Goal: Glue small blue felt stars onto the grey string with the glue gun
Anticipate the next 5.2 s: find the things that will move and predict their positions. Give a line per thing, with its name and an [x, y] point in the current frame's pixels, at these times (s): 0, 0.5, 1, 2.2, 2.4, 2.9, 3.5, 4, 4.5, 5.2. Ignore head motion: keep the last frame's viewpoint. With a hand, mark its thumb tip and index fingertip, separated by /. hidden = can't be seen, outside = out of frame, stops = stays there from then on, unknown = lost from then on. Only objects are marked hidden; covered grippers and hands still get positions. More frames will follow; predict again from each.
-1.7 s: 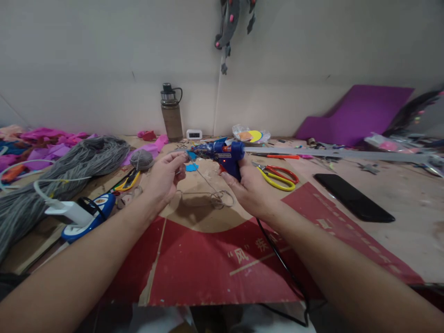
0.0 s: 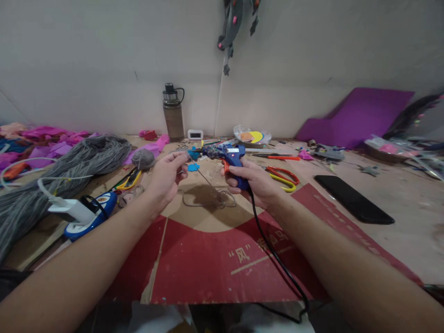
blue hot glue gun: [231, 157] [230, 151] [230, 152] [212, 177] [211, 176] [218, 162] [227, 163] [234, 160] [247, 164] [247, 164]
small blue felt star: [194, 154] [195, 156] [195, 155] [193, 148] [193, 148] [186, 148] [200, 156] [198, 156] [203, 160] [208, 165]
grey string: [212, 192] [212, 192] [213, 192] [202, 199] [202, 199] [203, 196] [208, 196] [209, 197] [202, 194] [212, 194]
left hand: [192, 155]/[188, 157] [194, 156]/[188, 157] [194, 156]/[188, 158] [186, 152]/[185, 153] [186, 151]/[184, 152] [184, 150]/[179, 152] [197, 157]/[193, 158] [196, 158]/[191, 159] [199, 161]/[197, 162] [208, 166]/[204, 168]
right hand: [228, 168]/[230, 166] [224, 169]/[226, 164] [225, 169]/[220, 158] [225, 183]/[215, 166] [225, 182]/[214, 168] [235, 171]/[223, 157] [238, 167]/[230, 159] [228, 166]/[232, 171] [209, 170]/[218, 166] [212, 169]/[213, 168]

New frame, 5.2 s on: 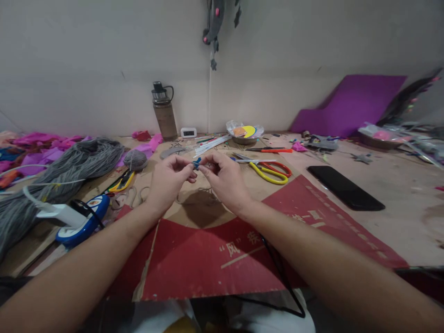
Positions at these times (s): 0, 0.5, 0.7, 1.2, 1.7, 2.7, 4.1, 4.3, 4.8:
blue hot glue gun: [234, 159] hidden hidden hidden hidden hidden [222, 165] stops
small blue felt star: [196, 163] [200, 163] [200, 164] [201, 164] [203, 163] [204, 172] [176, 150] [173, 147] [181, 151]
grey string: [201, 191] [203, 191] [203, 191] [204, 191] [205, 192] [204, 195] [198, 194] [197, 195] [185, 187]
left hand: [196, 164]/[192, 167] [200, 165]/[198, 164] [200, 164]/[198, 165] [200, 165]/[197, 167] [202, 166]/[198, 167] [203, 177]/[202, 179] [175, 156]/[175, 156] [173, 151]/[171, 154] [178, 155]/[179, 158]
right hand: [200, 167]/[201, 166] [203, 163]/[204, 168] [203, 163]/[205, 168] [202, 166]/[206, 171] [203, 165]/[208, 157] [203, 173]/[206, 174] [230, 160]/[231, 162] [228, 160]/[230, 159] [190, 200]/[192, 205]

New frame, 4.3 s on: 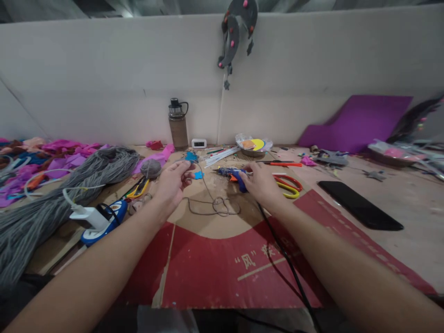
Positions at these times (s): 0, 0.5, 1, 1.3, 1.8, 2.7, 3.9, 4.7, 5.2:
blue hot glue gun: [234, 175] [235, 175] [237, 174] [235, 174] [247, 151] [226, 166] [226, 166] [242, 158] [237, 176]
small blue felt star: [191, 157] [198, 162] [191, 158] [192, 160] [192, 162] [194, 162] [195, 161] [191, 159] [201, 161]
grey string: [212, 203] [201, 195] [214, 206] stops
left hand: [191, 161]/[189, 164] [196, 165]/[196, 168] [190, 163]/[191, 166] [192, 164]/[192, 166] [192, 166]/[192, 169] [195, 167]/[195, 170] [196, 167]/[196, 170] [189, 164]/[190, 166] [199, 165]/[198, 166]
right hand: [241, 171]/[242, 170] [205, 208]/[206, 213] [240, 174]/[247, 182] [239, 182]/[242, 182] [238, 168]/[237, 162] [223, 183]/[218, 172] [224, 182]/[220, 174] [234, 172]/[237, 166] [236, 172]/[244, 176]

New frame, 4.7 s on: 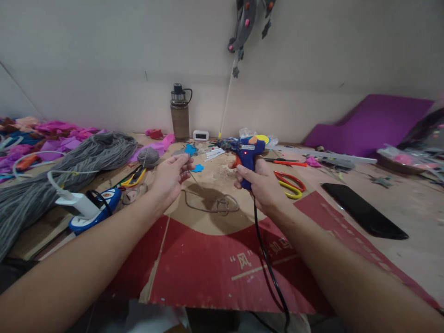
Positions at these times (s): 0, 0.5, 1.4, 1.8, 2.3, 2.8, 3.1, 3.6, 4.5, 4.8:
blue hot glue gun: [246, 151] [238, 171] hidden hidden hidden hidden hidden hidden hidden hidden
small blue felt star: [191, 150] [201, 152] [207, 157] [209, 157] [208, 157] [209, 156] [210, 156] [211, 156] [212, 171] [209, 172]
grey string: [211, 202] [212, 201] [217, 199] [217, 197] [217, 198] [216, 198] [217, 198] [218, 199] stops
left hand: [188, 155]/[189, 157] [198, 157]/[197, 158] [206, 162]/[204, 164] [207, 162]/[205, 164] [206, 161]/[204, 163] [207, 161]/[204, 163] [208, 161]/[205, 163] [211, 163]/[207, 164] [214, 177]/[212, 178] [210, 179]/[208, 182]
right hand: [236, 166]/[240, 160] [237, 167]/[246, 171] [213, 163]/[214, 167] [215, 161]/[218, 170] [215, 165]/[215, 161] [213, 161]/[214, 168] [214, 161]/[214, 168] [215, 160]/[220, 158] [217, 174]/[217, 176] [216, 175]/[217, 169]

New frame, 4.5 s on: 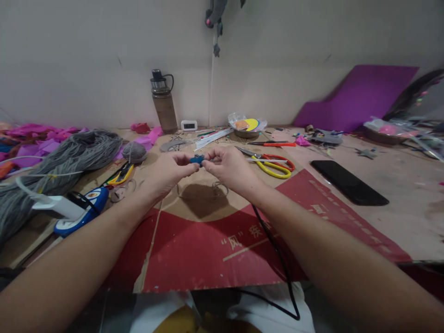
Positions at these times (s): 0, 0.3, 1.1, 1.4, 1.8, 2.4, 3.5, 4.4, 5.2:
blue hot glue gun: hidden hidden hidden [229, 160] [229, 160] [227, 156] [201, 139] [201, 141] [205, 139]
small blue felt star: [197, 160] [194, 161] [192, 155] [183, 150] [182, 147] [174, 146] [167, 144] stops
grey string: [210, 189] [207, 189] [208, 188] [200, 182] [194, 187] [200, 190] stops
left hand: [200, 166]/[198, 168] [196, 168]/[194, 172] [198, 161]/[195, 163] [191, 153]/[187, 156] [186, 152]/[186, 152] [179, 149]/[179, 151] [172, 149]/[172, 149] stops
right hand: [202, 163]/[204, 165] [202, 163]/[202, 157] [200, 157]/[199, 161] [199, 158]/[196, 164] [197, 174]/[197, 182] [231, 165]/[233, 161] [207, 159]/[204, 140] [207, 160]/[203, 143] [208, 159]/[204, 139]

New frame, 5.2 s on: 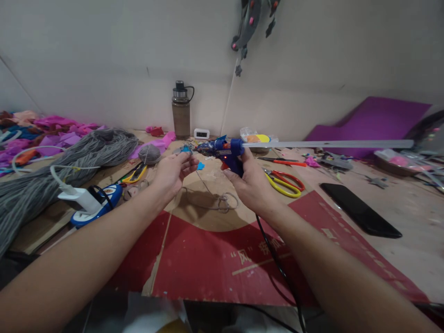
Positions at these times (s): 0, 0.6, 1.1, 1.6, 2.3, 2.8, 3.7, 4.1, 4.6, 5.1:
blue hot glue gun: [228, 150] [224, 154] [236, 159] [245, 168] stops
small blue felt star: [185, 150] [187, 150] [189, 151] [201, 155] [205, 158] [215, 160] [215, 178] [216, 173] [219, 171] [215, 171]
grey string: [212, 197] [212, 197] [212, 198] [210, 196] [217, 198] [221, 197] [219, 199] [216, 197] [220, 193] [216, 195]
left hand: [190, 153]/[190, 154] [191, 154]/[192, 155] [193, 155]/[193, 156] [205, 159]/[205, 158] [210, 163]/[205, 167] [218, 166]/[217, 168] [220, 179]/[220, 175] [207, 166]/[206, 168] [196, 159]/[196, 176] [203, 160]/[204, 163]
right hand: [225, 169]/[224, 149] [224, 171]/[221, 156] [231, 171]/[233, 168] [209, 169]/[221, 158] [215, 162]/[215, 166] [220, 162]/[219, 166] [222, 180]/[221, 181] [221, 172]/[227, 177] [225, 171]/[228, 175] [221, 172]/[224, 177]

